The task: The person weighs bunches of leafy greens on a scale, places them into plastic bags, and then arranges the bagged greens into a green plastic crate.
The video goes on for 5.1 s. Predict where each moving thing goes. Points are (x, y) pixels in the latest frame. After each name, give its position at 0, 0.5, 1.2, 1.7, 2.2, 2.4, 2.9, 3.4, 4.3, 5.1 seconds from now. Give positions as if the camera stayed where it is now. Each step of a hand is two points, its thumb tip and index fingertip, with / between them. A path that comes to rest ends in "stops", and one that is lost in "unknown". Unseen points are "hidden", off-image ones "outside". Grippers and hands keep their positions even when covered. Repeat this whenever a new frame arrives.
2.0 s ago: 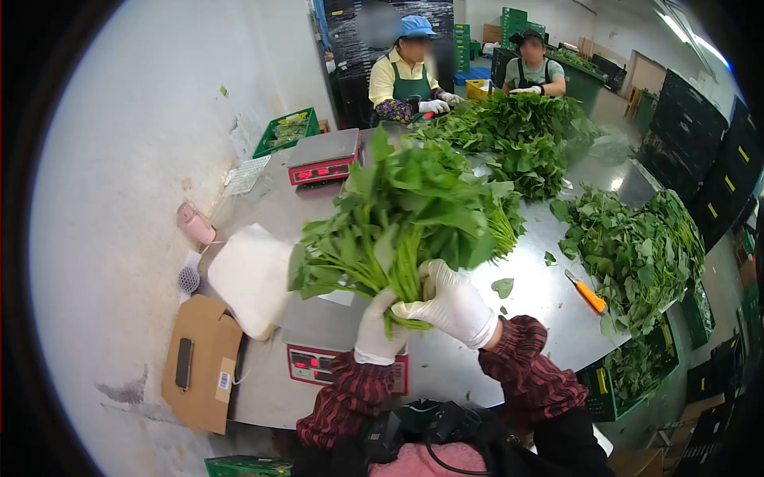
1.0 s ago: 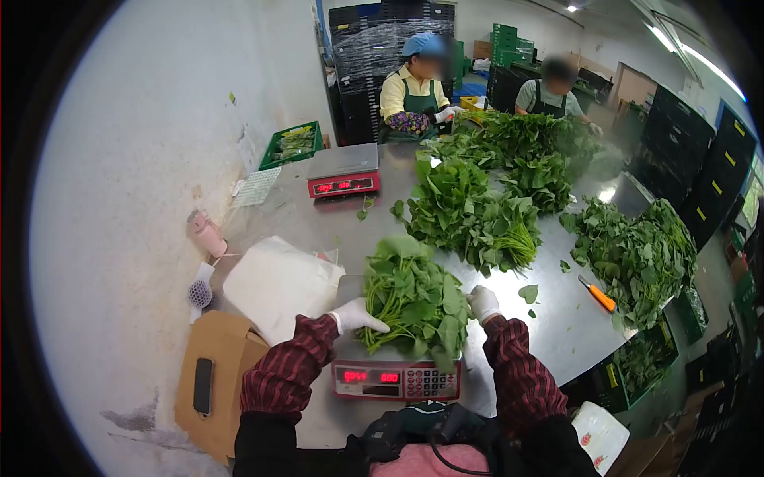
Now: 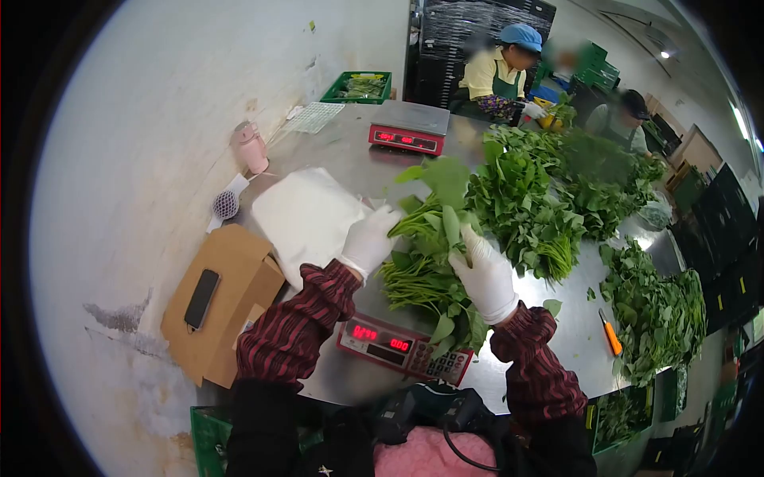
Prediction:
large bunch of leafy greens: (432, 284) (432, 284) (432, 284) (432, 284) (432, 284) (432, 284) (432, 284) (432, 284) (463, 262) (461, 267)
small bunch of leafy greens: (436, 205) (535, 180) (544, 206) (549, 206) (480, 153) (401, 212) (391, 162) (605, 273) (563, 319) (563, 319)
left hand: (399, 231)/(400, 217) (486, 226)/(495, 194) (473, 241)/(481, 206) (479, 243)/(484, 219) (414, 205)/(417, 200) (381, 252)/(384, 248) (361, 228)/(365, 217) (409, 251)/(406, 224) (448, 282)/(446, 267) (438, 289)/(444, 263)
right hand: (451, 255)/(459, 230) (518, 199)/(511, 159) (534, 219)/(515, 189) (526, 225)/(518, 206) (519, 251)/(527, 205) (501, 262)/(507, 222) (474, 267)/(493, 233) (588, 266)/(585, 265) (436, 329)/(449, 318) (511, 311)/(517, 296)

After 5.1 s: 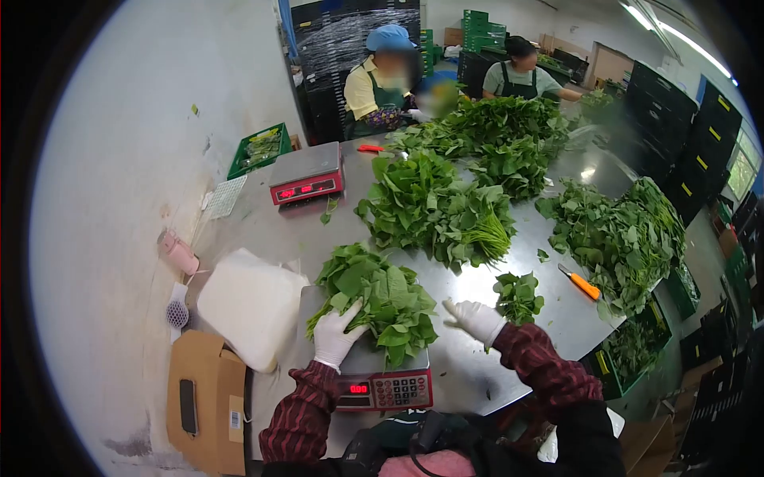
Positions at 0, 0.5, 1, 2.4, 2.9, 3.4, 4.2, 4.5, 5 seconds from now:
large bunch of leafy greens: (376, 301) (376, 306) (366, 305) (393, 336) (391, 343) (393, 340) (351, 334) (363, 335) (333, 333)
clear plastic wrapping sheet: hidden hidden (356, 322) (358, 318) (361, 310) (364, 319) (336, 326) (345, 322) (325, 317)
left hand: (365, 329)/(359, 302) (356, 335)/(358, 313) (389, 361)/(366, 318) (373, 373)/(372, 363) (370, 376)/(388, 361) (371, 350)/(369, 344) (308, 362)/(295, 348) (314, 363)/(297, 346) (273, 326)/(271, 324)
right hand: (449, 317)/(449, 302) (433, 332)/(435, 331) (425, 326)/(428, 326) (372, 303)/(393, 311) (392, 317)/(392, 309) (374, 328)/(391, 317) (388, 358)/(404, 323) (397, 357)/(404, 306) (379, 360)/(373, 290)

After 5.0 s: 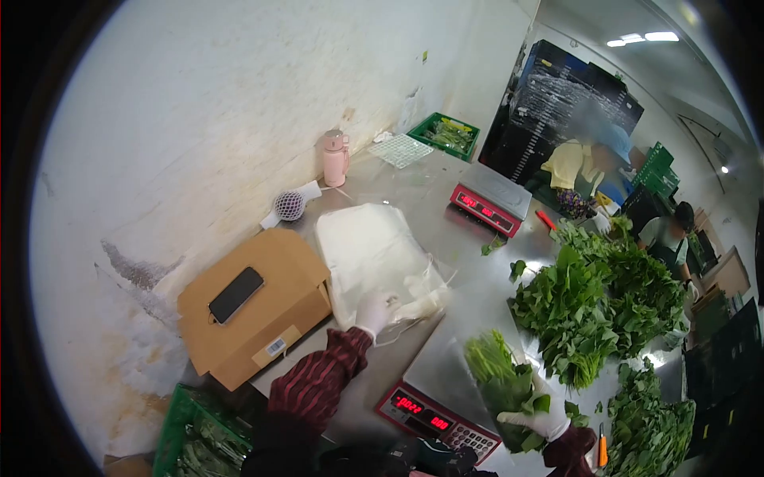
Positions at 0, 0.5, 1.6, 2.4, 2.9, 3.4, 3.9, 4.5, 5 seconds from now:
large bunch of leafy greens: (504, 384) (479, 395) (512, 340) (557, 375) (439, 384) (360, 356) (327, 341) (316, 363) (328, 355)
clear plastic wrapping sheet: (487, 358) (452, 371) (482, 250) (434, 262) (409, 327) (386, 350) (353, 354) (338, 323) (619, 237)
clear plastic bag: (376, 265) (388, 267) (571, 280) (574, 339) (477, 434) (332, 386) (302, 368) (305, 376) (321, 374)
left hand: (400, 310)/(396, 305) (379, 300)/(377, 295) (505, 396)/(494, 353) (498, 462)/(524, 458) (426, 448)/(444, 446) (291, 381)/(286, 379) (299, 393)/(286, 332) (280, 371)/(254, 307) (286, 358)/(280, 351)
right hand: (502, 420)/(532, 363) (488, 447)/(502, 397) (501, 407)/(543, 349) (559, 434)/(565, 369) (417, 363)/(417, 349) (370, 339)/(393, 326) (317, 409)/(314, 390) (305, 354)/(304, 348) (664, 398)/(672, 369)

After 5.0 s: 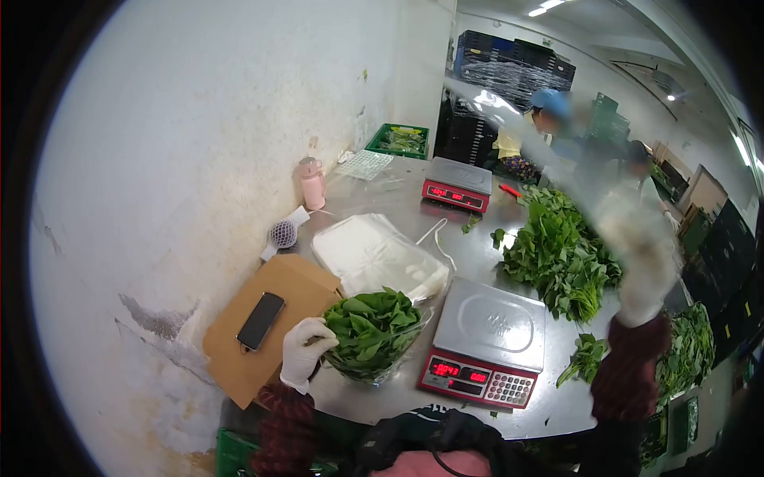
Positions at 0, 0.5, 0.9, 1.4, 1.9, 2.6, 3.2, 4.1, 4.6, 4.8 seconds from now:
large bunch of leafy greens: (370, 332) (368, 331) (362, 329) (380, 346) (531, 274) (534, 338) (517, 326) stops
clear plastic wrapping sheet: (573, 179) (494, 314) (501, 318) stops
clear plastic bag: (372, 342) (369, 342) (365, 341) (374, 352) (509, 283) (517, 342) (502, 334) (501, 338) stops
left hand: (335, 343)/(329, 338) (326, 350)/(323, 343) (317, 349)/(311, 345) (304, 336)/(302, 329) (477, 229)/(483, 223) (544, 328)/(554, 303) (495, 363)/(508, 337) (541, 406)/(543, 398) (528, 415)/(530, 409) (490, 441)/(491, 435)
right hand: (631, 241)/(625, 220) (451, 336)/(453, 292) (422, 311)/(426, 314) (471, 328)/(474, 326) (613, 242)/(611, 246) (543, 415)/(541, 414) (528, 390)/(525, 410) (538, 394)/(530, 396) (540, 388)/(533, 401) (547, 385)/(541, 406)

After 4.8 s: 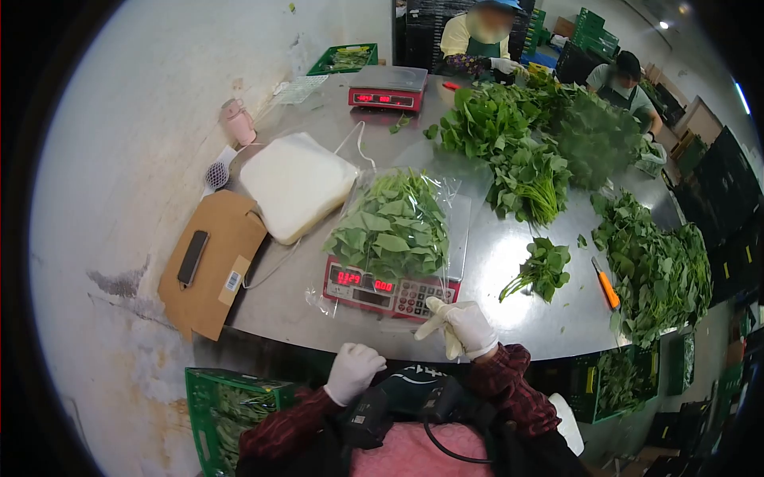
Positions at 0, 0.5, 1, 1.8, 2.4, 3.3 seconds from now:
left hand: (384, 364)/(385, 357) (436, 332)/(433, 324) (429, 337)/(426, 324) (431, 335)/(433, 326) (304, 407)/(305, 391) (341, 259)/(342, 268)
right hand: (436, 298)/(431, 327) (436, 304)/(435, 325) (435, 301)/(433, 330) (436, 306)/(435, 332) (482, 292)/(501, 253) (453, 257)/(456, 279)

